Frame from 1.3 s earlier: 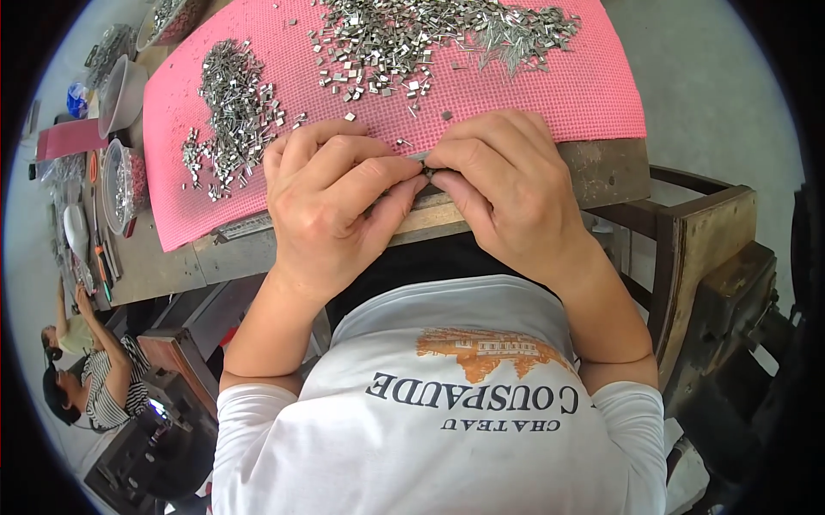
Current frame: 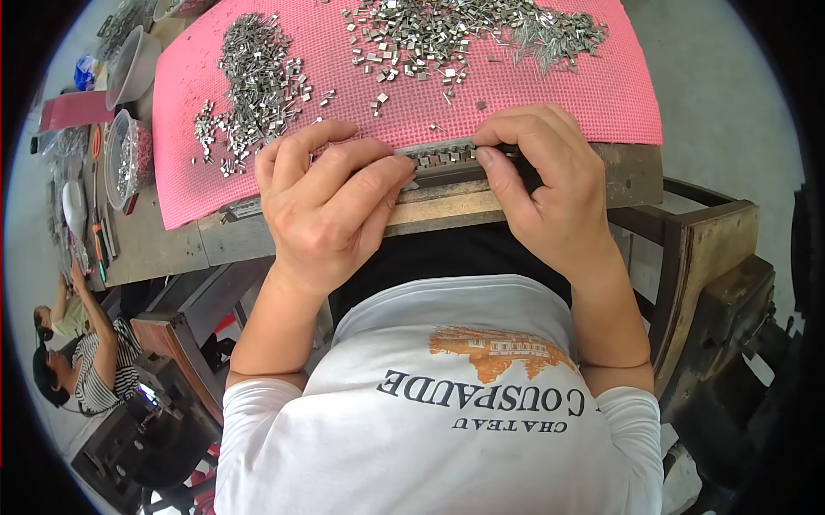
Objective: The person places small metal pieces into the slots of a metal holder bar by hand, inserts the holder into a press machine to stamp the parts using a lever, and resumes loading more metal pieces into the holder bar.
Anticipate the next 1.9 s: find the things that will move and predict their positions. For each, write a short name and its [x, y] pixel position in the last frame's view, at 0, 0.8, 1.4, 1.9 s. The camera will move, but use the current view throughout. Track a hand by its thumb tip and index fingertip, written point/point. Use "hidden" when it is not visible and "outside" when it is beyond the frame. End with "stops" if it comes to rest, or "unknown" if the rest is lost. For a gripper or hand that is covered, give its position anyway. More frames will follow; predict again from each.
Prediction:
small square metal piece: [481, 106] [481, 106] [481, 106] [458, 92]
left hand: [393, 177]/[399, 162] [397, 111]/[388, 102] [388, 107]/[389, 104] [381, 101]/[384, 95]
right hand: [486, 155]/[490, 144] [440, 102]/[437, 93] [434, 85]/[433, 80] [438, 100]/[431, 88]

